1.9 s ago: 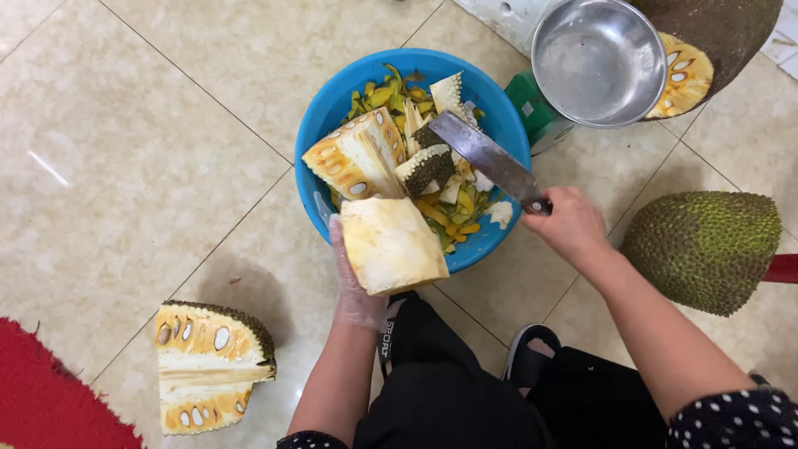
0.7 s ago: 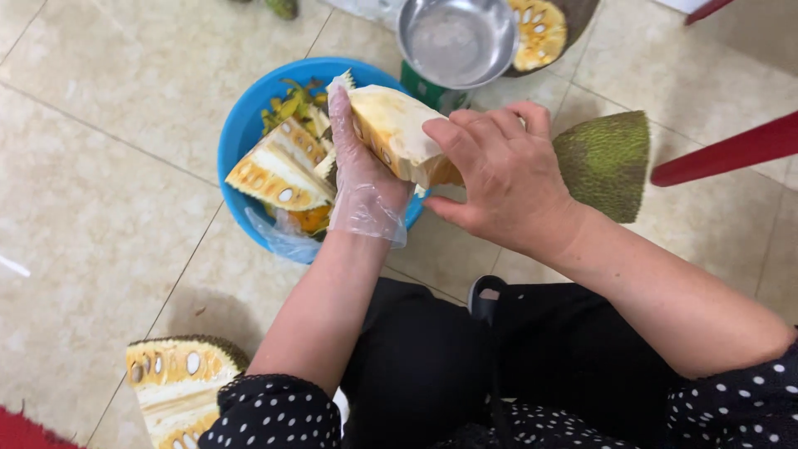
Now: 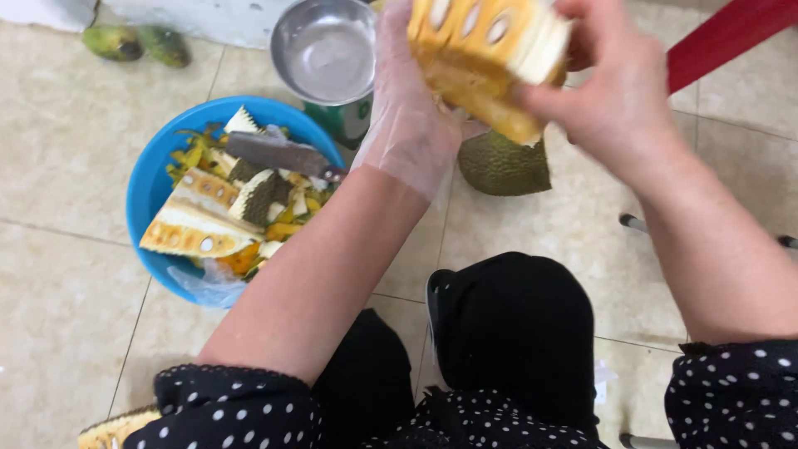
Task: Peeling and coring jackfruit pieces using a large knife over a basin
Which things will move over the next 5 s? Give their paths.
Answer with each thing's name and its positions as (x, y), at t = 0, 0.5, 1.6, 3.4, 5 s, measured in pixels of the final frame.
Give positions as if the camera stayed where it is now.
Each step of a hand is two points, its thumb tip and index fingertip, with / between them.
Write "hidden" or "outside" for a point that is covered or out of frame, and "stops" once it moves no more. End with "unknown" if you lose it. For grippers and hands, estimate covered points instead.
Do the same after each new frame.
peeled jackfruit chunk: (486, 56) (744, 63) (643, 198) hidden hidden
left hand: outside/(456, 7) outside (320, 153)/(312, 140) (277, 83)/(264, 73) (294, 127)/(261, 121)
right hand: (515, 92)/(546, 22) outside (688, 217)/(658, 179) unknown

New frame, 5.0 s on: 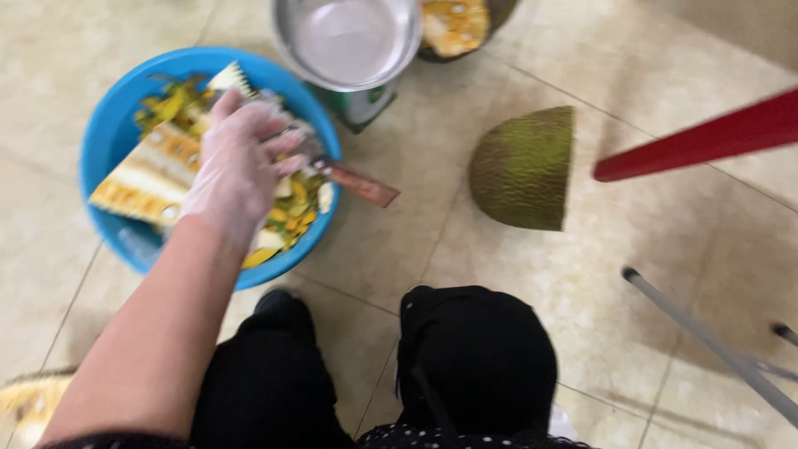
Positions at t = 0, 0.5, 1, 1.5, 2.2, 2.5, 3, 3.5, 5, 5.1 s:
large knife with wooden handle: (324, 166) (324, 166) (324, 166) (294, 128) (265, 147) (298, 175) (317, 206) (276, 202) (329, 254) (307, 265)
jackfruit wedge with rind and core: (147, 177) (147, 177) (147, 177) (147, 177) (156, 175) (135, 179) (163, 177) (173, 172) outside outside
short piece of spiky jackfruit rind: (207, 178) (207, 178) (207, 178) (207, 178) (207, 178) (207, 178) (207, 178) (207, 178) (232, 193) (198, 194)
left hand: (269, 113)/(235, 94) (191, 108)/(175, 85) outside (102, 214)/(104, 203) (134, 177)/(126, 152) (119, 186)/(114, 139) (182, 171)/(154, 140) (194, 160)/(137, 122) outside outside

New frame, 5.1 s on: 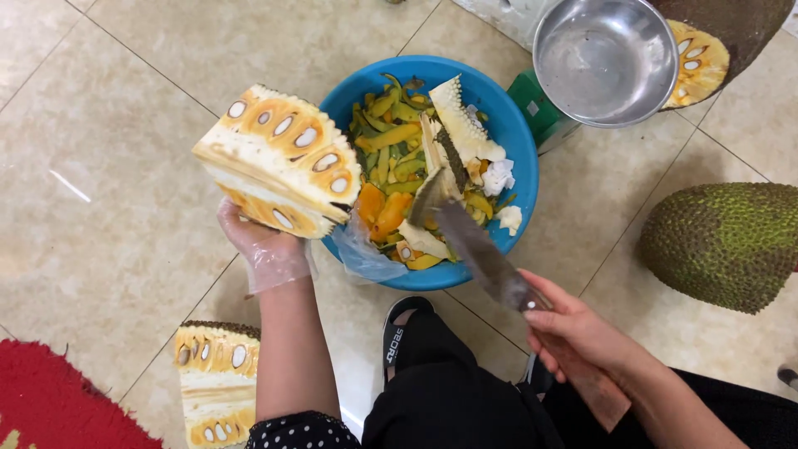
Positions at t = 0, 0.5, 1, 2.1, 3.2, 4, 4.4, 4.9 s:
large knife with wooden handle: (514, 292) (529, 242) (500, 233) (519, 208) (495, 233) (496, 223) (459, 221) (441, 210)
jackfruit wedge with rind and core: (281, 161) (295, 179) (303, 188) (309, 188) (311, 185) (390, 183) (402, 182) (397, 180)
short piece of spiky jackfruit rind: (429, 197) (395, 186) (395, 186) (395, 186) (395, 186) hidden hidden hidden
broad piece of jackfruit rind: (451, 158) (451, 158) (451, 158) (459, 175) (455, 212) (472, 212) stops
left hand: (245, 193)/(251, 152) (248, 203)/(262, 167) (256, 208)/(271, 176) (268, 218)/(276, 177) (263, 205)/(274, 172) (365, 153)/(348, 149) (385, 146)/(365, 142) (381, 144)/(361, 142)
right hand: (526, 315)/(517, 270) (539, 282)/(543, 228) (518, 273)/(504, 226) (550, 255)/(524, 211) (521, 260)/(495, 225) (510, 274)/(509, 215) (466, 266)/(466, 211) (459, 260)/(450, 211)

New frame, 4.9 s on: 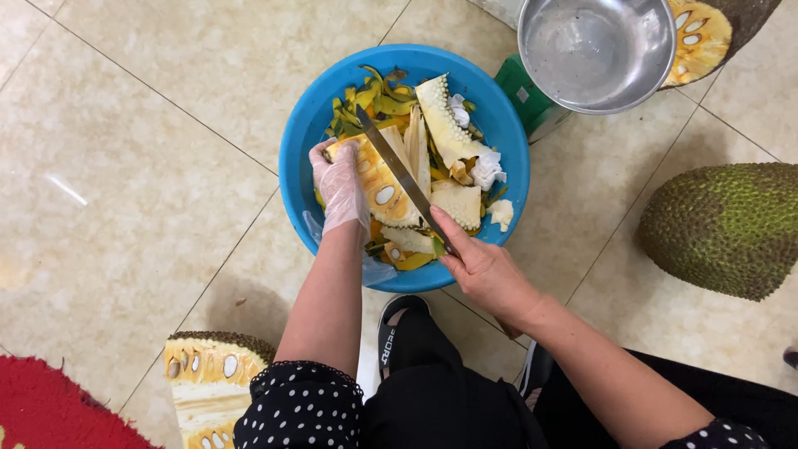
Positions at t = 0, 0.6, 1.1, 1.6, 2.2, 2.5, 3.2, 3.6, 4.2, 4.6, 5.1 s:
large knife with wooden handle: (424, 208) (428, 210) (431, 201) (417, 198) (450, 239) (440, 221) (491, 260) (470, 239) (486, 254) (481, 249) (467, 263)
jackfruit wedge with rind and core: (379, 177) (384, 178) (391, 167) (384, 169) (391, 163) (387, 163) (390, 168) (379, 195) (424, 228) (423, 224) (386, 216)
left hand: (361, 140)/(341, 138) (362, 142)/(347, 140) (366, 126)/(345, 129) (358, 130)/(341, 136) (356, 124)/(356, 126) (352, 123)/(360, 128) (357, 131)/(345, 135) (340, 177)/(322, 171) (396, 179)/(346, 167) (461, 194)/(397, 166) (375, 194)/(353, 168)
right hand: (445, 260)/(433, 209) (451, 261)/(431, 206) (454, 254)/(439, 205) (440, 239)/(426, 198) (470, 297)/(459, 244) (466, 284)/(452, 235) (513, 307)/(492, 252) (488, 288)/(465, 227) (510, 292)/(489, 243) (503, 304)/(481, 244) (472, 307)/(467, 243)

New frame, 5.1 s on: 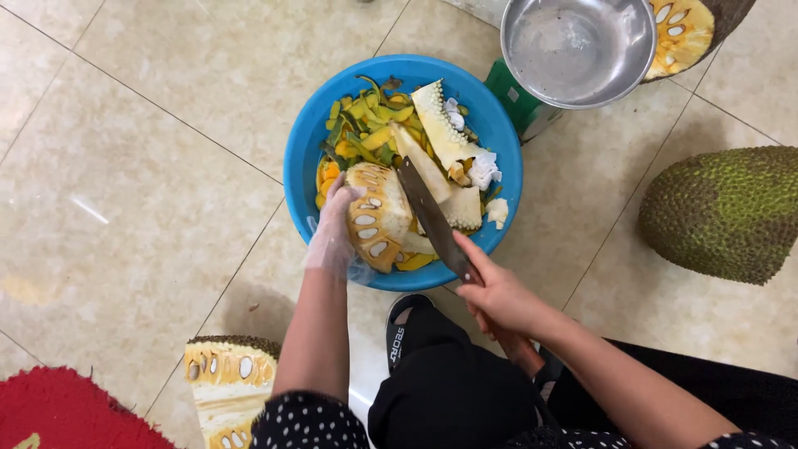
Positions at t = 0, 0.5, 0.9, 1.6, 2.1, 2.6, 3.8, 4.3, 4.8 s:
large knife with wooden handle: (454, 256) (482, 239) (482, 238) (429, 232) (417, 224) (414, 212) (474, 228) (435, 269) (484, 236)
jackfruit wedge with rind and core: (378, 216) (421, 163) (407, 170) (381, 176) (381, 175) (383, 176) (360, 198) (378, 182) (383, 195)
left hand: (364, 195)/(345, 173) (422, 178)/(383, 133) (393, 167)/(368, 142) (364, 155)/(349, 149) (371, 162)/(347, 153) (368, 173)/(346, 158) (322, 207)/(326, 183) (337, 202)/(352, 168) (360, 203)/(366, 180)
right hand: (460, 296)/(453, 236) (489, 276)/(484, 222) (493, 280)/(489, 224) (447, 288)/(436, 239) (438, 282)/(426, 236) (431, 261)/(417, 216) (484, 283)/(483, 225) (502, 333)/(467, 301) (510, 317)/(505, 260)

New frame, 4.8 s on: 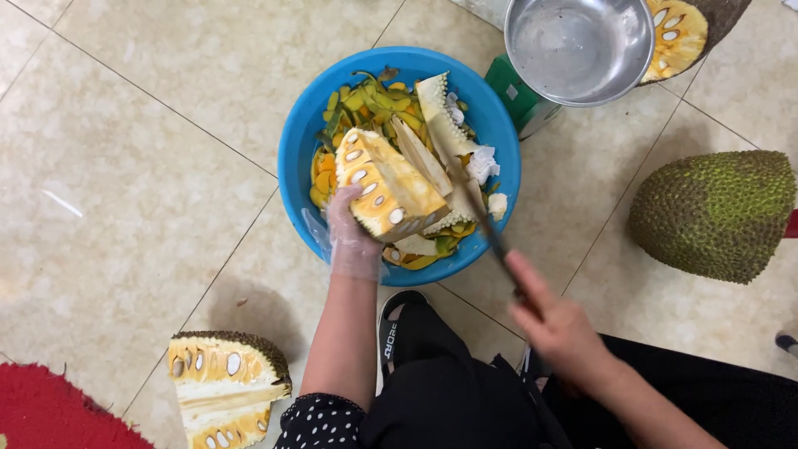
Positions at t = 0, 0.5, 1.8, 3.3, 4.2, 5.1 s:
large knife with wooden handle: (489, 228) (444, 240) (444, 240) (401, 210) (400, 201) (452, 223)
jackfruit wedge with rind and core: (387, 185) (280, 215) (372, 176) stops
left hand: (364, 192)/(369, 169) (233, 223)/(243, 194) (353, 171)/(351, 160) (350, 183)/(334, 163) (358, 164)/(346, 154) (356, 172)/(348, 161)
right hand: (514, 310)/(510, 253) (480, 294)/(456, 248) (477, 296)/(458, 255) (441, 268)/(414, 225) (438, 267)/(411, 217) (454, 262)/(457, 207)

